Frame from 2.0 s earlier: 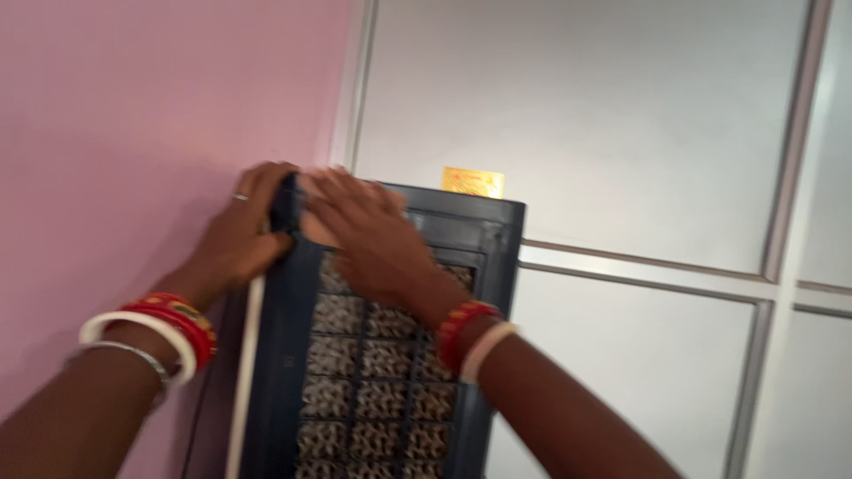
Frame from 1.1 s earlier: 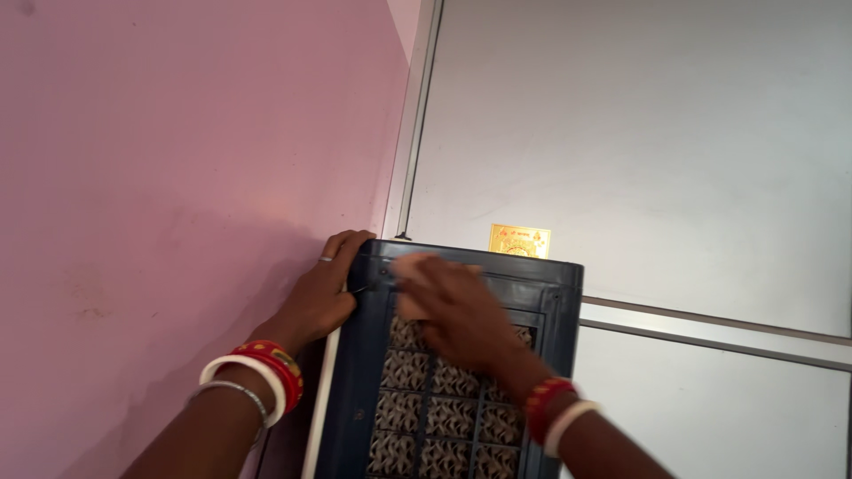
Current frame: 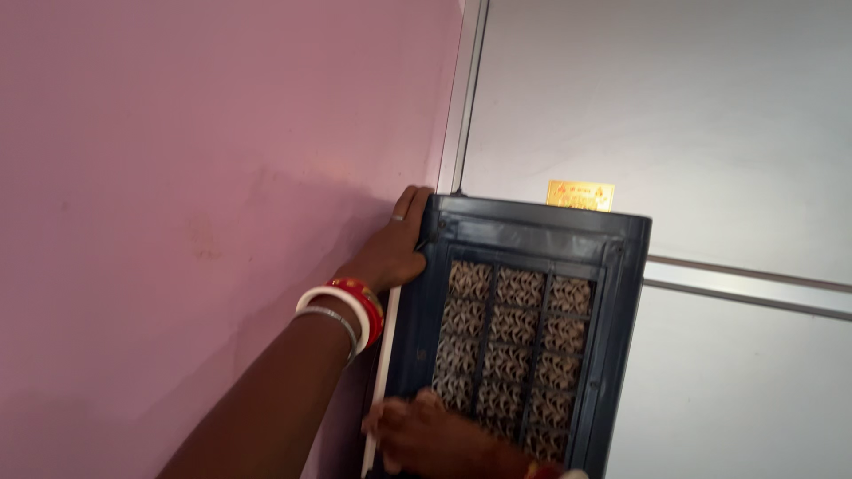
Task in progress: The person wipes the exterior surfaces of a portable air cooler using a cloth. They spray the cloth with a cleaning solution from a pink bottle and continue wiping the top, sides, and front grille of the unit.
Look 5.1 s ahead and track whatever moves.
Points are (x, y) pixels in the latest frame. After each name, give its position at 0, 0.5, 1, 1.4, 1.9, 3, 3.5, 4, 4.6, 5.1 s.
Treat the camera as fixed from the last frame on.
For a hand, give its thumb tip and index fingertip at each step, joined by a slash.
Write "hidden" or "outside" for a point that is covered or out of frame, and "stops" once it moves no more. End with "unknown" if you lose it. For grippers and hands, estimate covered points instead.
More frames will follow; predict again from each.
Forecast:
peach cleaning cloth: (410, 415) (413, 449) (446, 259) (581, 237) (527, 231) (614, 296) (593, 331) (562, 346) (521, 398) (521, 355)
left hand: (410, 261)/(427, 187) (412, 262)/(425, 187) (415, 262)/(434, 201) (426, 268)/(436, 204) (507, 282)/(497, 212) (513, 276)/(494, 201) (509, 276)/(492, 200) (510, 280)/(493, 202) (509, 284)/(492, 207) (484, 302)/(484, 220)
right hand: (406, 441)/(377, 414) outside (438, 286)/(417, 272) (581, 260)/(567, 234) (528, 261)/(516, 225) (612, 329)/(627, 287) (592, 363)/(593, 322) (562, 364)/(557, 326) (509, 412)/(505, 389) (513, 392)/(503, 355)

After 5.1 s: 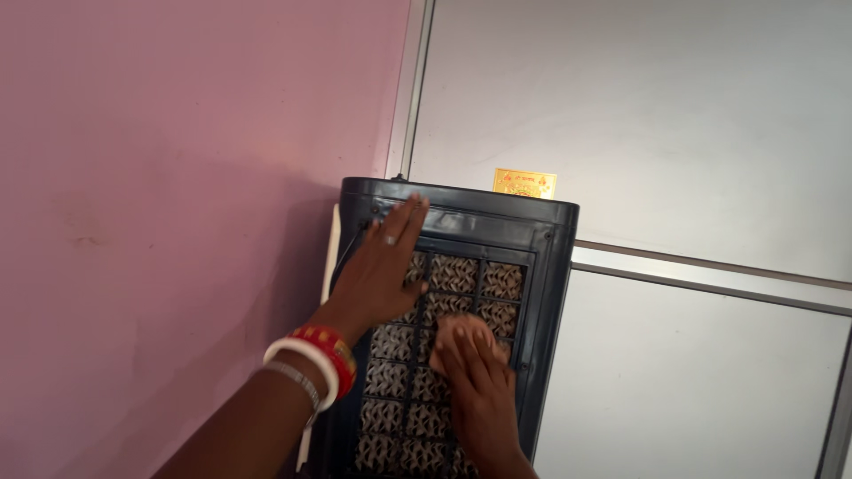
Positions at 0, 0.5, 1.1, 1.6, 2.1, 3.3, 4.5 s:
peach cleaning cloth: (465, 341) (432, 312) (415, 322) (397, 373) (410, 460) outside (518, 472)
left hand: (425, 288)/(423, 201) (378, 384)/(378, 290) (352, 407)/(362, 314) (345, 430)/(354, 340) outside/(325, 424) outside/(353, 458) outside/(369, 453)
right hand: (456, 378)/(446, 342) (440, 353)/(417, 317) (416, 364)/(388, 331) (406, 412)/(383, 387) outside outside outside/(500, 476)

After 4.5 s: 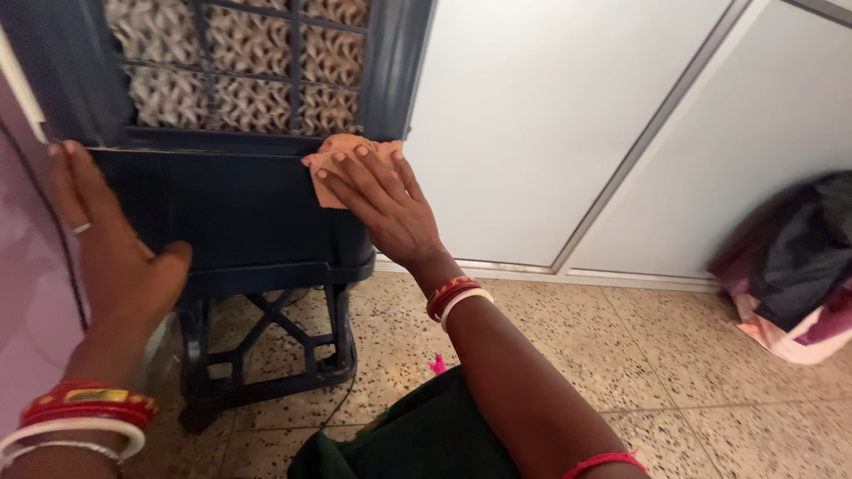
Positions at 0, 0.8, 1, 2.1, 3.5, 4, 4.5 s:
peach cleaning cloth: (349, 165) (135, 160) (252, 167) (171, 281) (293, 217) (342, 202) (367, 234)
left hand: (173, 240)/(60, 137) (146, 255)/(28, 139) (140, 256)/(30, 135) (95, 276)/(31, 188) (223, 256)/(187, 161) (262, 240)/(234, 146) (306, 234)/(310, 152)
right hand: (368, 192)/(322, 169) (161, 217)/(77, 169) (291, 202)/(221, 170) (176, 342)/(130, 331) (319, 251)/(281, 221) (352, 238)/(328, 216) (376, 253)/(352, 229)

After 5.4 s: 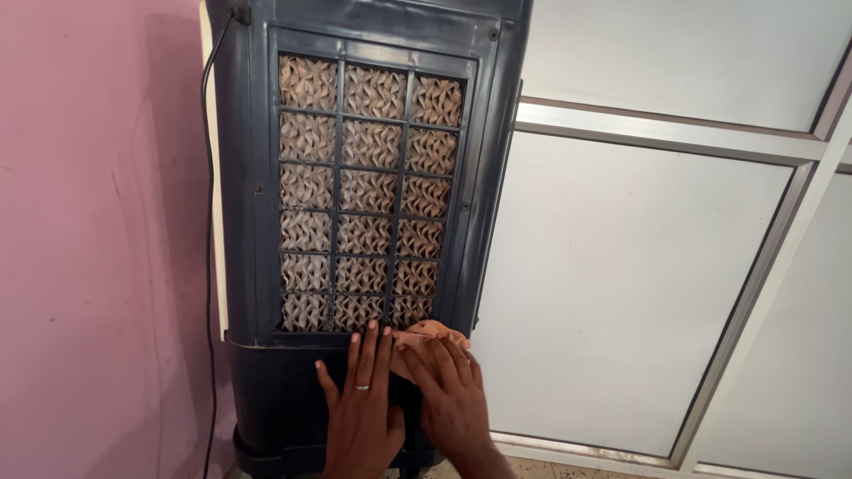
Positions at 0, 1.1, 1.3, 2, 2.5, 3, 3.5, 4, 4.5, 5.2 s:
peach cleaning cloth: (426, 346) (400, 362) (350, 354) (390, 364) (315, 353) (450, 361) (374, 353) (465, 342) (453, 334) (466, 231)
left hand: (388, 408)/(386, 328) (333, 407)/(323, 325) (323, 409)/(315, 328) (288, 416)/(276, 329) (289, 413)/(276, 336) (332, 419)/(340, 325) (337, 420)/(341, 330) (359, 383)/(360, 316) (399, 297)/(385, 222) (393, 184)/(364, 97)
right hand: (431, 378)/(415, 343) (407, 388)/(395, 348) (347, 384)/(331, 350) (403, 394)/(380, 352) (304, 398)/(285, 355) (468, 385)/(439, 353) (367, 385)/(345, 354) (479, 372)/(468, 328) (443, 305)/(457, 274) (462, 248)/(490, 207)

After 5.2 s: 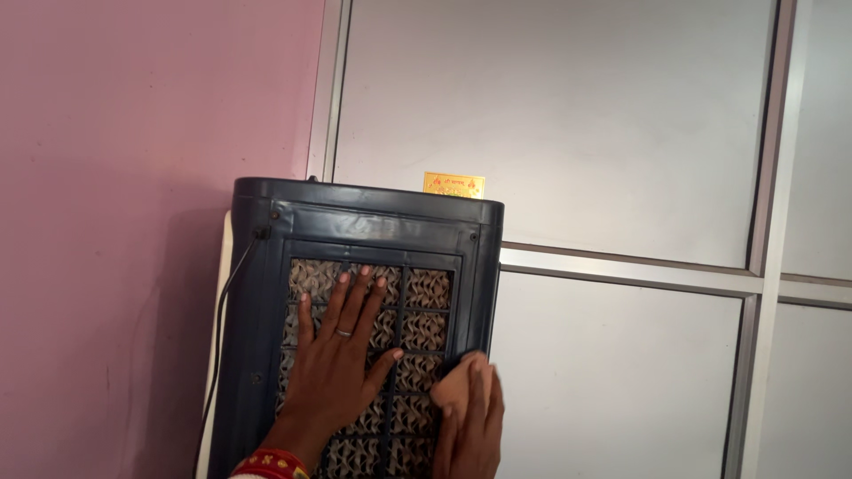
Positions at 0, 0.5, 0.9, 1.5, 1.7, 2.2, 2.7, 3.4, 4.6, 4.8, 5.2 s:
peach cleaning cloth: (462, 383) (472, 232) (469, 319) (292, 187) (355, 208) (355, 210) (478, 192) (513, 190) (526, 186) (527, 187) (535, 184)
dark blue portable air cooler: (353, 415) (353, 415) (353, 415) (353, 415) (353, 415) (353, 415) (331, 441) (374, 447) (384, 440) (393, 446) (414, 454)
left hand: (400, 349)/(379, 284) (397, 348)/(377, 284) (395, 371)/(380, 297) (310, 284)/(250, 174) (309, 299)/(260, 184) (311, 299)/(262, 185) (332, 273)/(266, 176) (331, 224)/(290, 175) (536, 263)/(505, 193) (538, 266)/(506, 194) (530, 270)/(497, 191)
right hand: (460, 400)/(481, 361) (465, 248)/(491, 212) (466, 337)/(491, 297) (277, 226)/(266, 162) (363, 235)/(357, 186) (354, 236)/(349, 186) (494, 177)/(469, 178) (519, 199)/(497, 184) (534, 197)/(511, 195) (536, 195)/(512, 193) (544, 188)/(516, 181)

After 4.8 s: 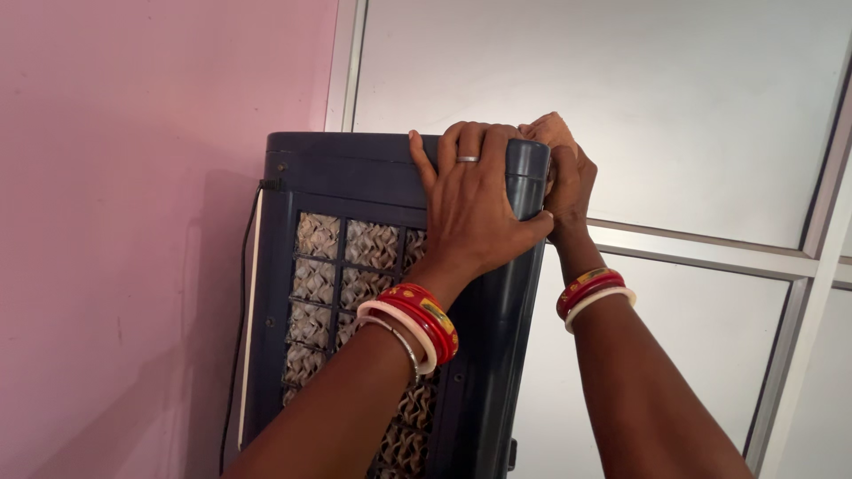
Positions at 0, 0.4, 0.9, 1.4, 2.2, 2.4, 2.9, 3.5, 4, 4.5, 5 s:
peach cleaning cloth: (549, 137) (553, 130) (529, 142) (510, 120) (426, 128) (420, 127) (422, 139) (455, 292) outside outside outside
dark blue portable air cooler: (383, 386) (394, 392) (371, 342) (352, 341) (386, 354) (388, 340) (393, 350) (394, 367) (422, 385) stops
left hand: (546, 218)/(515, 139) (530, 219)/(498, 130) (454, 251)/(393, 119) (427, 244)/(323, 137) (314, 217)/(258, 145) (303, 206)/(252, 145) (350, 156)/(326, 127) (356, 265)/(331, 191) outside/(476, 416) outside outside
right hand: (558, 145)/(532, 144) (561, 134)/(533, 126) (544, 133)/(516, 131) (511, 115)/(501, 122) (421, 138)/(441, 146) (416, 139)/(436, 142) (420, 154)/(436, 136) (456, 292)/(470, 273) outside outside outside

